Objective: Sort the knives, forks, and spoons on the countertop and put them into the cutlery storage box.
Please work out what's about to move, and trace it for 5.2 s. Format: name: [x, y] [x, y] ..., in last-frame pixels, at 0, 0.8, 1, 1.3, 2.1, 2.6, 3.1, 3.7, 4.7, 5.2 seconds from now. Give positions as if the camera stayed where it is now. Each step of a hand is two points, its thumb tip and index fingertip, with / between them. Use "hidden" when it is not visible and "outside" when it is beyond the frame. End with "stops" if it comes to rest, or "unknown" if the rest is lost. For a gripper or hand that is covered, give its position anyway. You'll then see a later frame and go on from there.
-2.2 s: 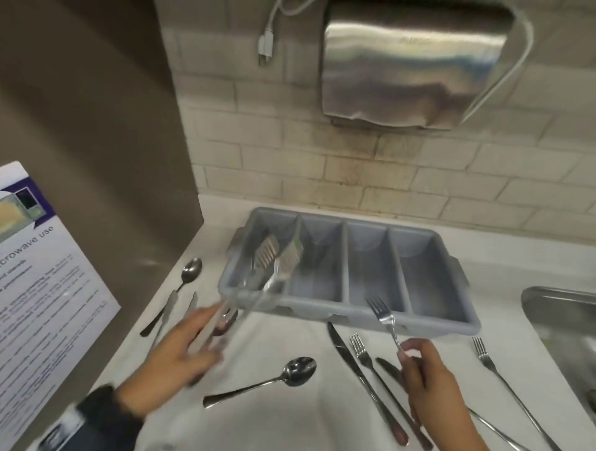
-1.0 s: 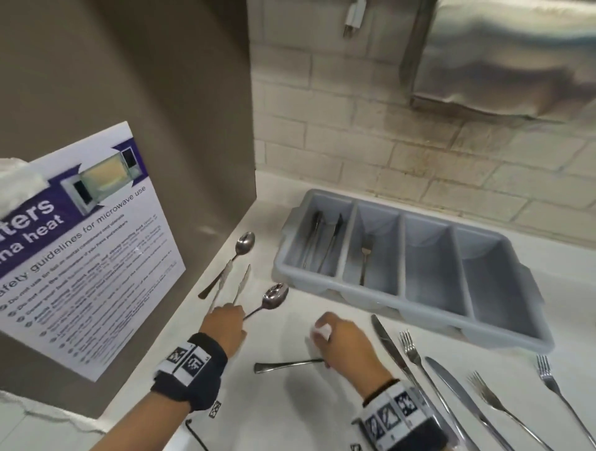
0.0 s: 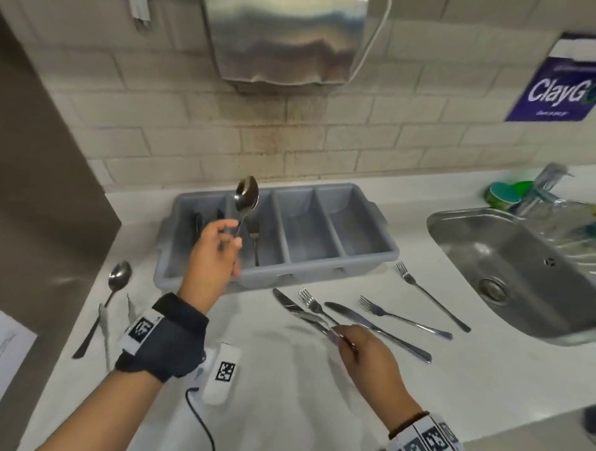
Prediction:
metal spoon: [326, 327] [318, 215] [297, 224] [299, 232] stops
metal spoon: [240, 219] [298, 235] stops
metal fork: [317, 308] [317, 308] [317, 308] [317, 308] [317, 308] [317, 308] [317, 308] [323, 322] [258, 237] hidden
metal fork: [403, 318] [403, 318] [403, 318] [403, 318] [403, 318] [403, 318] [403, 318] [403, 318] [356, 301] [256, 224]
table knife: [293, 306] [293, 306] [319, 327] [314, 328] [274, 312] [362, 212] [342, 231] stops
table knife: [380, 332] [380, 332] [380, 332] [380, 332] [375, 314] [427, 295] [386, 227] [345, 227] [346, 235] [346, 235]
left hand: [235, 237]/[239, 225] [305, 263]/[312, 255] [331, 324]/[342, 316] [346, 355]/[342, 349] [265, 339]/[260, 353] [364, 231]/[367, 229] [365, 249]/[373, 239] [351, 342]/[337, 355] [255, 248]/[251, 249] [220, 286]/[234, 277]
right hand: [339, 341]/[330, 331] [337, 230]/[322, 215] [305, 237]/[297, 235] [317, 244]/[306, 236] [399, 356]/[398, 343] [439, 319]/[433, 308] [398, 243]/[385, 224] [356, 244]/[351, 245] [358, 310]/[360, 312] [263, 235]/[259, 233]

